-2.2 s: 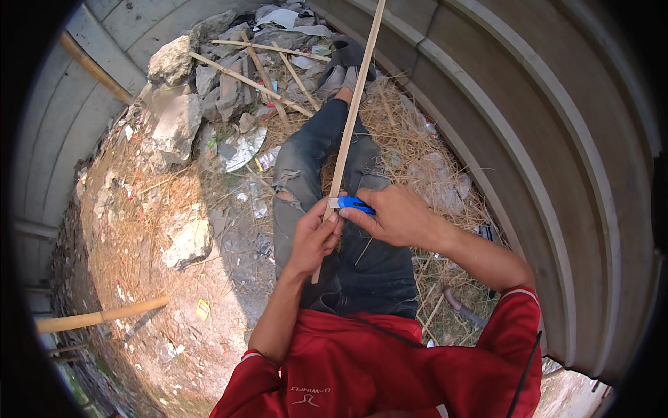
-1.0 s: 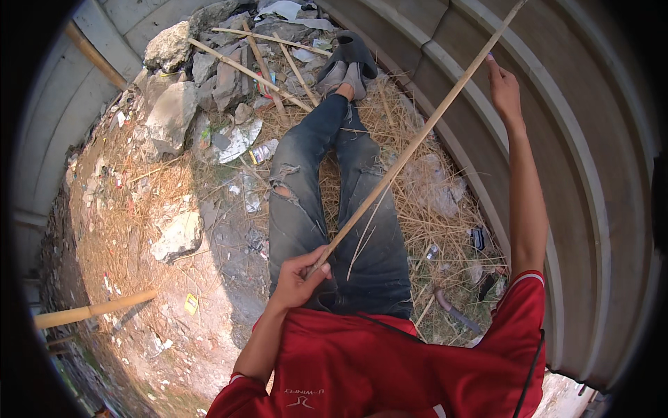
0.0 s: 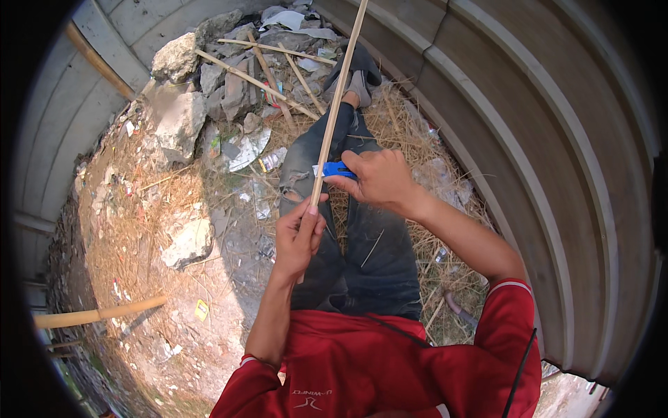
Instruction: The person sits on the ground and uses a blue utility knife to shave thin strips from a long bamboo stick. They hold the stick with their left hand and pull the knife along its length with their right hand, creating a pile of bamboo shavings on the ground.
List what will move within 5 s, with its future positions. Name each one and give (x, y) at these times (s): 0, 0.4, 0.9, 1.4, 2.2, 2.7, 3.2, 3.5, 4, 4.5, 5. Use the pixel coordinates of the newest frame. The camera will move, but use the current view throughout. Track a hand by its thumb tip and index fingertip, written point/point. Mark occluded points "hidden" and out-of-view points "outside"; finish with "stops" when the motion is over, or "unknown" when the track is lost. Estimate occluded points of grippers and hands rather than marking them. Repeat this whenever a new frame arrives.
long bamboo stick: (330, 131) (385, 146) (366, 134) (403, 157) (333, 134) (337, 131) (341, 136) (342, 136) (348, 140) (336, 128) (396, 160)
blue utility knife: (337, 169) (482, 55) (360, 192) (470, 71) (390, 159) (342, 193) (389, 143) (339, 214) (351, 216) (340, 184) (489, 61)
left hand: (313, 209)/(326, 197) (323, 268)/(337, 260) (330, 230)/(341, 220) (327, 272)/(335, 263) (319, 223)/(325, 199) (321, 218)/(322, 195) (319, 228)/(328, 204) (321, 221)/(331, 201) (320, 229)/(337, 214) (314, 218)/(319, 200) (302, 291)/(304, 274)
right hand: (334, 169)/(363, 161) (477, 59)/(480, 79) (356, 203)/(375, 193) (465, 70)/(470, 89) (382, 170)/(398, 174) (337, 202)/(357, 194) (375, 150)/(390, 164) (334, 222)/(357, 210) (349, 229)/(368, 218) (337, 195)/(358, 185) (484, 59)/(491, 77)

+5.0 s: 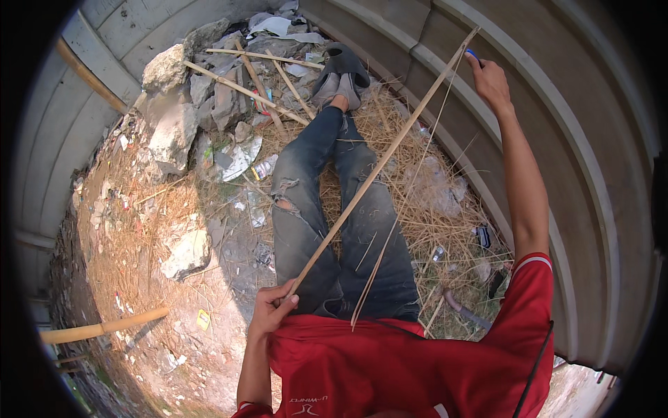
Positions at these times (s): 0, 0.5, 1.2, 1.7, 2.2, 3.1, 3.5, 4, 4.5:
long bamboo stick: (382, 162) (382, 160) (287, 132) (327, 146) (326, 135) (285, 189) (318, 199) (320, 201) (306, 207)
blue utility knife: (472, 55) (472, 60) (434, 100) (338, 156) (351, 159) (363, 190) (380, 166) (334, 218) (339, 170)
left hand: (297, 297)/(297, 281) (296, 289)/(298, 274) (260, 287)/(268, 272) (328, 244)/(335, 223) outside/(117, 407) (282, 208)/(271, 181) (314, 222)/(314, 219) (315, 222)/(316, 215) (305, 226)/(304, 217)
right hand: (467, 54)/(476, 72) (467, 58)/(475, 68) (430, 101)/(447, 102) (314, 161)/(319, 167) (330, 171)/(331, 174) (358, 204)/(357, 193) (364, 160)/(375, 152) (327, 226)/(343, 225) (334, 175)/(349, 178)

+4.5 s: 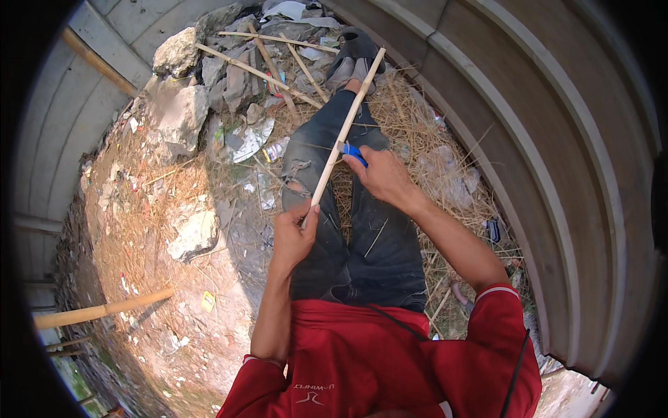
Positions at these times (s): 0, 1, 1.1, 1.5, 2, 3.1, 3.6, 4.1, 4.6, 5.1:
long bamboo stick: (319, 190) (322, 212) (320, 206) (330, 192) (326, 209) (325, 218) (306, 215) (319, 228) (322, 227) (280, 191)
blue utility knife: (354, 154) (433, 100) (403, 124) (341, 202) (359, 176) (393, 148) (416, 147) (394, 144) (424, 117) (453, 96)
left hand: (317, 209)/(316, 201) (307, 240)/(321, 241) (308, 227)/(323, 230) (320, 211)/(329, 214) (315, 227)/(321, 227) (310, 236)/(319, 242) (294, 232)/(307, 237) (304, 241)/(315, 250) (309, 241)/(320, 250) (271, 217)/(273, 212)
right hand: (349, 158)/(364, 162) (430, 103)/(433, 125) (396, 127)/(405, 144) (335, 206)/(356, 203) (352, 181)/(371, 182) (387, 161)/(405, 164) (408, 163)/(403, 158) (388, 152)/(388, 146) (408, 117)/(407, 121) (434, 100)/(455, 92)

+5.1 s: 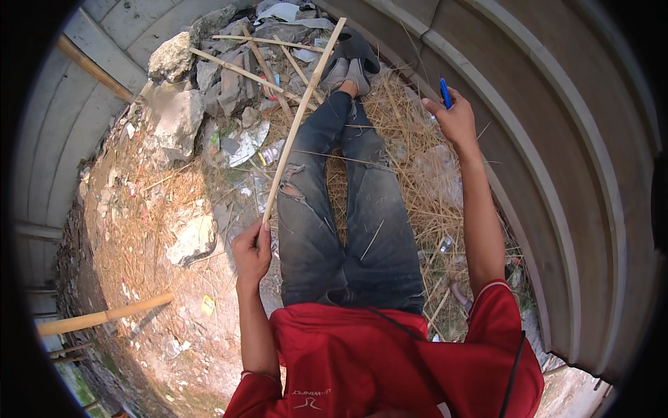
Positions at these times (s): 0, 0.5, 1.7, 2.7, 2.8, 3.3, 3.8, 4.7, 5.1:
long bamboo stick: (272, 196) (155, 192) (307, 189) (303, 195) (312, 199) (332, 216) (328, 211) (320, 216) (302, 211)
blue utility knife: (446, 94) (338, 160) (340, 146) (320, 183) (347, 133) (425, 95) (415, 102) (418, 103) (427, 88)
left hand: (264, 223)/(266, 218) (170, 163)/(178, 146) (302, 222)/(300, 207) (301, 226)/(298, 218) (305, 233)/(302, 225) (302, 264)/(305, 257) (292, 261)/(301, 263) (279, 265)/(284, 263) (278, 256)/(289, 264)
right hand: (427, 99)/(448, 90) (316, 176)/(315, 172) (321, 151)/(336, 157) (319, 186)/(339, 180) (341, 141)/(360, 145) (416, 96)/(429, 100) (408, 105)/(421, 108) (410, 110)/(414, 111) (415, 90)/(420, 97)

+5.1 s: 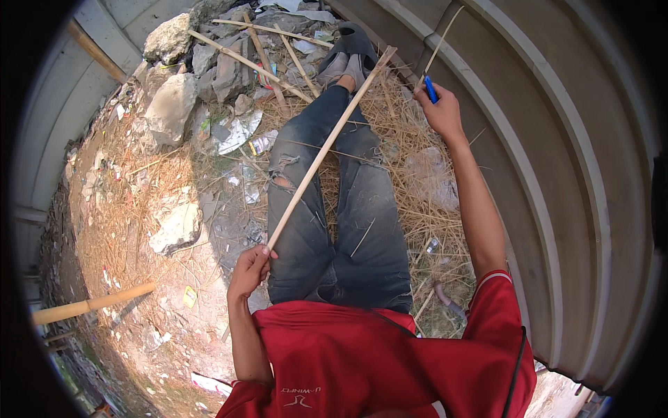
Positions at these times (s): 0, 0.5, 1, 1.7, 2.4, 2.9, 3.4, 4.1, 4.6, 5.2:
long bamboo stick: (293, 204) (318, 181) (334, 211) (325, 173) (324, 185) (337, 208) (331, 208) (336, 204) (335, 210) (321, 187)
blue utility knife: (430, 90) (326, 195) (459, 90) (360, 120) (364, 147) (436, 107) (425, 119) (430, 106) (456, 104) (449, 132)
left hand: (267, 248)/(277, 257) (293, 218)/(299, 239) (279, 267)/(275, 288) (310, 219)/(319, 225) (308, 223)/(310, 215) (314, 245)/(316, 237) (311, 248)/(316, 245) (308, 247)/(312, 244) (308, 249)/(313, 249) (309, 213)/(318, 208)
right hand: (418, 91)/(422, 98) (324, 195)/(341, 191) (442, 85)/(444, 101) (340, 119)/(341, 133) (349, 156)/(364, 164) (424, 108)/(433, 115) (423, 104)/(423, 127) (427, 108)/(425, 98) (449, 87)/(445, 93) (434, 125)/(434, 132)

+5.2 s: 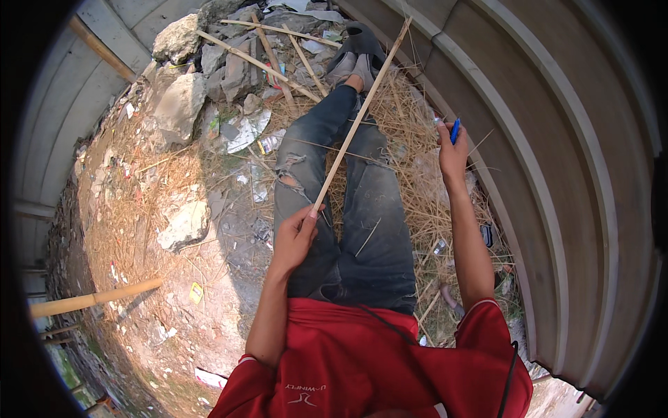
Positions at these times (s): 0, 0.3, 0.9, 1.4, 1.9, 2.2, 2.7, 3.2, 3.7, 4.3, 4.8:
long bamboo stick: (326, 186) (330, 182) (326, 190) (336, 195) (338, 191) (336, 188) (352, 207) (349, 204) (352, 203) (349, 204) (350, 193)
blue utility knife: (455, 132) (349, 193) (353, 162) (388, 145) (384, 144) (346, 202) (443, 112) (442, 120) (444, 119) (490, 112) (352, 209)
left hand: (314, 212)/(323, 207) (321, 205)/(327, 199) (316, 219)/(320, 213) (318, 228)/(327, 226) (326, 218)/(326, 209) (325, 217)/(322, 207) (330, 246)/(330, 238) (323, 243)/(327, 242) (325, 241)/(327, 238) (325, 237)/(328, 246) (336, 215)/(333, 224)
right hand: (440, 125)/(440, 132) (346, 196)/(359, 196) (356, 161)/(369, 163) (381, 146)/(393, 150) (368, 154)/(378, 158) (343, 201)/(356, 197) (433, 111)/(441, 113) (431, 123)/(438, 121) (435, 115)/(436, 103) (477, 100)/(478, 105) (353, 202)/(366, 201)

